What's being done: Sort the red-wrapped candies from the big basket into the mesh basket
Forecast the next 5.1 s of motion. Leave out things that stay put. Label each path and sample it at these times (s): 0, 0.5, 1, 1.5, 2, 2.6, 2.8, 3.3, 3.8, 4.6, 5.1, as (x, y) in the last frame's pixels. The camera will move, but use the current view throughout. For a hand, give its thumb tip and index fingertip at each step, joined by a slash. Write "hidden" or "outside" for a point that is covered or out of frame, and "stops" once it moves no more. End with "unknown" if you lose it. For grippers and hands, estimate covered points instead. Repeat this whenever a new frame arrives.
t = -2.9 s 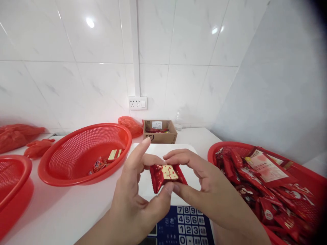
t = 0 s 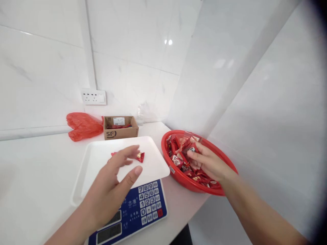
long red stick candy: hidden (120, 139) (106, 147) (117, 149) (135, 151) (138, 152) (135, 155) (132, 156) (131, 156) (127, 168) (121, 166)
red candy with black round label: hidden (129, 160) (141, 151) (142, 161) (143, 164) (143, 164) (139, 166) (139, 166) (141, 164) (156, 148) (138, 156)
red candy with white round label: hidden hidden hidden hidden hidden hidden hidden hidden hidden (162, 133) (152, 134)
left hand: (140, 164)/(140, 148) (117, 145)/(119, 143) (105, 139)/(110, 141) (124, 154)/(116, 148) (129, 157)/(125, 155) (128, 160)/(132, 154) (131, 161)/(134, 154) (132, 161)/(134, 160) (133, 160)/(135, 161) (122, 167)/(126, 168) (138, 159)/(134, 160)

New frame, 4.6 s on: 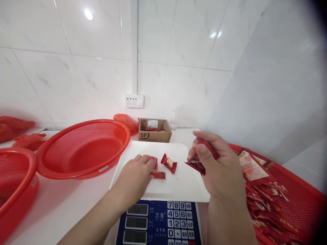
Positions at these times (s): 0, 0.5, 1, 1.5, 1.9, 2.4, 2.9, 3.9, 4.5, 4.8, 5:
long red stick candy: (157, 175) (146, 174) stops
red candy with black round label: (196, 165) (171, 168) (168, 164) (168, 167) (170, 160) (156, 162) (150, 161) (150, 177) (157, 172) (159, 176) (157, 175)
red candy with white round label: (206, 148) (192, 147) (176, 147) (178, 149) (182, 147) (175, 157) (174, 159) (172, 186) (178, 163) (178, 165) (176, 166)
left hand: (152, 173)/(156, 175) (171, 171)/(166, 171) (159, 161)/(157, 162) (163, 165)/(164, 162) (167, 169)/(161, 152) (162, 168)/(163, 158) (154, 161)/(155, 149) (154, 187)/(157, 164) (166, 179)/(165, 159) (164, 181)/(168, 169) (162, 178)/(167, 166)
right hand: (193, 140)/(191, 134) (174, 149)/(166, 143) (168, 179)/(159, 144) (159, 187)/(159, 165) (162, 168)/(158, 152) (153, 172)/(151, 150) (154, 166)/(151, 153) (158, 166)/(159, 184) (161, 174)/(152, 160) (163, 176)/(154, 169) (163, 175)/(152, 165)

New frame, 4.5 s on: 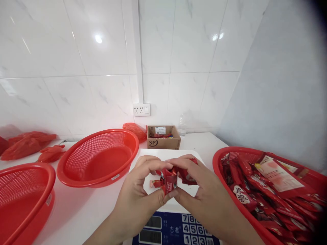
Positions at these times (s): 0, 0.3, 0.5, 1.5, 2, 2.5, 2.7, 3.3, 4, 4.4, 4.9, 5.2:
red candy with black round label: (168, 181) (169, 185) (167, 185) (171, 175) (176, 183) (166, 166) (157, 150) (160, 158) (158, 159) (155, 160) (155, 160) hidden
red candy with white round label: (188, 171) (188, 173) (187, 175) (191, 178) (191, 178) (192, 172) (217, 162) (236, 162) (185, 187) (178, 179) (172, 179) (173, 166)
left hand: (176, 189)/(174, 168) (175, 191)/(177, 178) (173, 187)/(176, 175) (167, 183)/(173, 168) (168, 189)/(173, 177) (162, 172)/(163, 164) (156, 154)/(157, 153) (164, 151)/(162, 147) (185, 185)/(192, 199) (172, 170)/(184, 182) (169, 165)/(176, 185) (169, 168)/(178, 174)
right hand: (172, 183)/(162, 169) (173, 185)/(164, 178) (174, 184)/(162, 174) (163, 182)/(168, 174) (163, 191)/(174, 181) (171, 173)/(171, 161) (198, 155)/(192, 146) (217, 150)/(209, 138) (199, 197)/(161, 164) (176, 185)/(164, 167) (180, 172)/(166, 161) (176, 164)/(161, 162)

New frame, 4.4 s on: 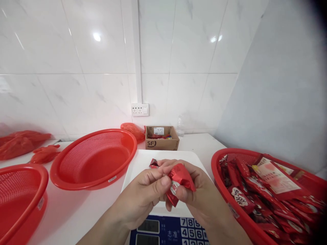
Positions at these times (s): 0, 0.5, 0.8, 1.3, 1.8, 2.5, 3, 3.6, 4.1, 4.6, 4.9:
red candy with white round label: (178, 184) (172, 185) (173, 170) (169, 175) (172, 181) (170, 185) (173, 174) (170, 175) (171, 176) (172, 177) (174, 183)
left hand: (172, 175)/(183, 187) (169, 170)/(176, 190) (169, 173)/(178, 179) (179, 185)/(164, 174) (175, 191)/(166, 174) (173, 187)/(163, 175) (171, 178)/(167, 173) (164, 173)/(169, 178) (172, 177)/(164, 178) (170, 179)/(169, 177) (167, 178)/(169, 185)
right hand: (176, 192)/(163, 171) (180, 177)/(166, 165) (176, 168)/(160, 166) (172, 188)/(163, 159) (175, 206)/(164, 165) (178, 201)/(168, 177) (180, 171)/(175, 174) (177, 172)/(168, 169) (170, 183)/(169, 170) (179, 173)/(174, 170) (183, 172)/(176, 180)

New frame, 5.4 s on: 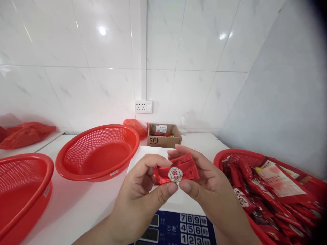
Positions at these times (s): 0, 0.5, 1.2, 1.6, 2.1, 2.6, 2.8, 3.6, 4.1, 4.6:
red candy with white round label: (175, 172) (179, 178) (177, 169) (176, 173) (184, 178) (147, 151) (146, 157) (135, 168) stops
left hand: (179, 181)/(172, 166) (179, 183)/(173, 167) (172, 171)/(169, 165) (171, 172)/(170, 170) (191, 193)/(180, 169) (146, 152)/(145, 153) (148, 155)/(142, 162) (112, 144)/(114, 145) (117, 161)/(117, 155) (169, 181)/(172, 178)
right hand: (177, 179)/(177, 149) (175, 189)/(174, 166) (181, 166)/(173, 170) (181, 175)/(174, 172) (179, 181)/(180, 169) (205, 153)/(208, 137) (200, 157)/(201, 141) (261, 223)/(258, 230) unknown

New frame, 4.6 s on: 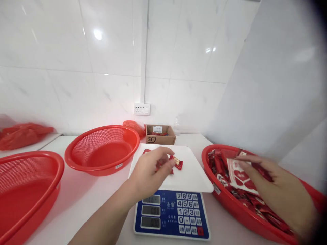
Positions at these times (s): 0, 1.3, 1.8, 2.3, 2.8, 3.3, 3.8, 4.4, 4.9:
red candy with gold label: (177, 163) (177, 163) (177, 163) (177, 163) (171, 157) (159, 153) (132, 143) hidden hidden
red candy with black round label: (158, 154) (158, 154) (158, 155) (141, 150) (124, 145) (124, 145) (124, 145) (124, 145) hidden
white packet with red hearts: (241, 175) (250, 145) (245, 145) (246, 143) (240, 143) (200, 147) (182, 147) (174, 151) (176, 152)
shiny red and gold packet: (262, 170) (233, 142) (227, 142) (228, 140) (223, 141) (215, 144) (198, 159) (183, 162) (186, 162)
left hand: (171, 159)/(172, 158) (160, 162)/(155, 145) (166, 160)/(163, 155) (141, 143)/(139, 133) (172, 161)/(172, 157) (155, 139)/(154, 145) (180, 143)/(175, 149) (182, 159)/(178, 147) (178, 158)/(179, 152)
right hand: (237, 161)/(237, 159) (260, 134)/(265, 128) (252, 132)/(259, 126) (255, 132)/(259, 125) (244, 131)/(250, 125) (201, 136)/(197, 133) (190, 143)/(177, 137) (171, 154)/(166, 150) (171, 154)/(173, 155)

